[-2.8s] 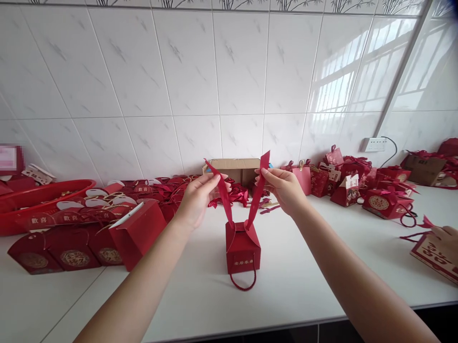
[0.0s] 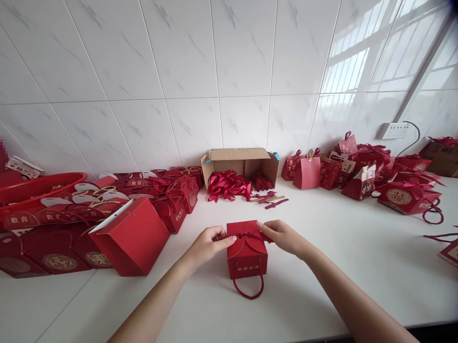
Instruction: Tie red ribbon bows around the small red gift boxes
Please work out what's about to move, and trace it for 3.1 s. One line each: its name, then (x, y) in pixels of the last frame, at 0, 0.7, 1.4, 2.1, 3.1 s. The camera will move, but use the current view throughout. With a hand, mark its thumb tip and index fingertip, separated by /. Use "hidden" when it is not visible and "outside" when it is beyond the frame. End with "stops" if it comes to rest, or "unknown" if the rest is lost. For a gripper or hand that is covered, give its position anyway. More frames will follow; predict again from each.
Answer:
red satin ribbon: (245, 236) (250, 237) (255, 227) (251, 231) (241, 220)
left hand: (237, 236)/(225, 243) (233, 237)/(223, 233) (243, 221)/(241, 210) (237, 231)/(228, 233) (246, 204)/(251, 205)
right hand: (256, 223)/(270, 239) (271, 232)/(287, 242) (267, 226)/(261, 230) (251, 226)/(249, 236) (245, 228)/(246, 242)

